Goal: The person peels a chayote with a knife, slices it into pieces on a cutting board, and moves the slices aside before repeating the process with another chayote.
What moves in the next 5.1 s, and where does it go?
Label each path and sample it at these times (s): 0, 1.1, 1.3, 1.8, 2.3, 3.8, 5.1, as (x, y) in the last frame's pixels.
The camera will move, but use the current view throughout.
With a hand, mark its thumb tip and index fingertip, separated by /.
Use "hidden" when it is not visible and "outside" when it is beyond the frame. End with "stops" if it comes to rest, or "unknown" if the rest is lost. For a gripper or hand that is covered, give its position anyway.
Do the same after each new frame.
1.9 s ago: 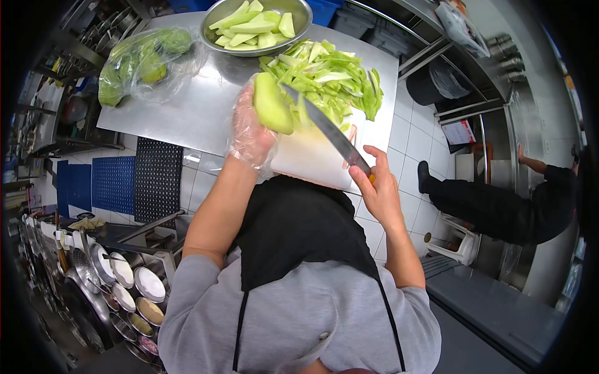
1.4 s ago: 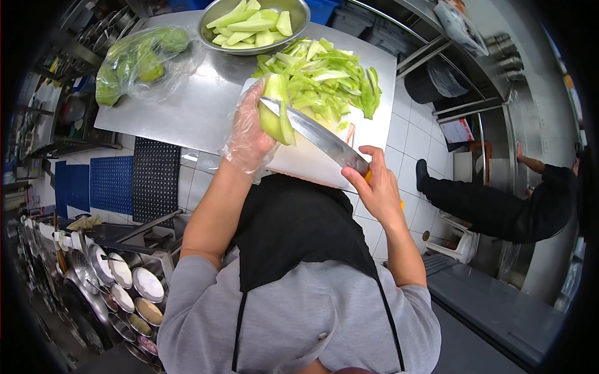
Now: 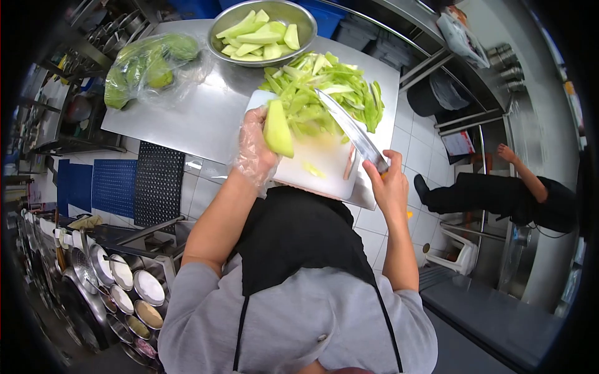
kitchen knife with orange handle: (365, 147) (306, 170) (304, 158) (332, 177) (353, 131) (370, 151) (349, 148)
peeled pale green chayote piece: (277, 128) (247, 54) stops
left hand: (266, 102)/(278, 101) (214, 125)/(210, 120) (229, 129)/(223, 121) (237, 130)/(232, 120) (286, 124)/(270, 99) (275, 140)/(271, 121) (271, 141)/(267, 125)
right hand: (366, 164)/(386, 155) (316, 184)/(325, 182) (305, 160)/(313, 163) (341, 182)/(347, 186) (367, 151)/(376, 146) (367, 173)/(380, 168) (359, 159)/(363, 156)

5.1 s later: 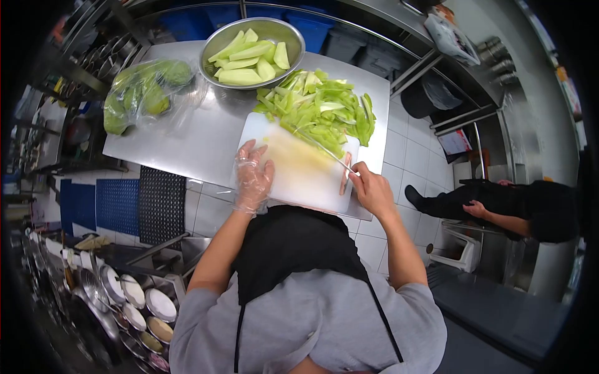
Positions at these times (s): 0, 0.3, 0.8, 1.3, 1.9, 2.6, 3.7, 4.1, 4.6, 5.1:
kitchen knife with orange handle: (343, 165) (343, 157) (349, 134) (350, 138) (348, 139) (362, 139) (367, 146) (344, 182) (325, 181) (321, 180)
left hand: (267, 163)/(263, 148) (266, 159)/(260, 142) (267, 160)/(258, 144) (265, 159)/(256, 144) (259, 159)/(250, 143) (259, 159)/(253, 146) (258, 158)/(254, 148) (183, 109)/(168, 103) (167, 94)/(143, 94) (164, 103)/(159, 99)
right hand: (352, 175)/(357, 172) (357, 163)/(361, 160) (357, 136)/(361, 138) (357, 141)/(361, 142) (353, 135)/(358, 137) (373, 140)/(376, 142) (383, 150)/(391, 156) (356, 195)/(364, 184) (334, 198)/(345, 188) (333, 197)/(342, 191)

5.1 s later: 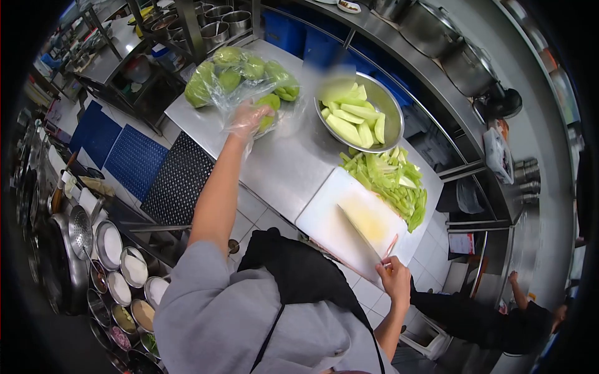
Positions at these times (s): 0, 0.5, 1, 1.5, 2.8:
kitchen knife with orange handle: (373, 250) (386, 250) (401, 260) (405, 258) (398, 253)
whole green chayote: (266, 110) (312, 185) (366, 228) (372, 227) (378, 242)
left hand: (273, 112)/(263, 102) (311, 199)/(308, 172) (346, 243)/(365, 210) (362, 238)/(360, 208) (376, 247)/(370, 228)
right hand: (378, 267)/(385, 264) (396, 264)/(397, 265) (404, 273)/(403, 274) (408, 272)/(405, 269) (399, 270)/(402, 264)

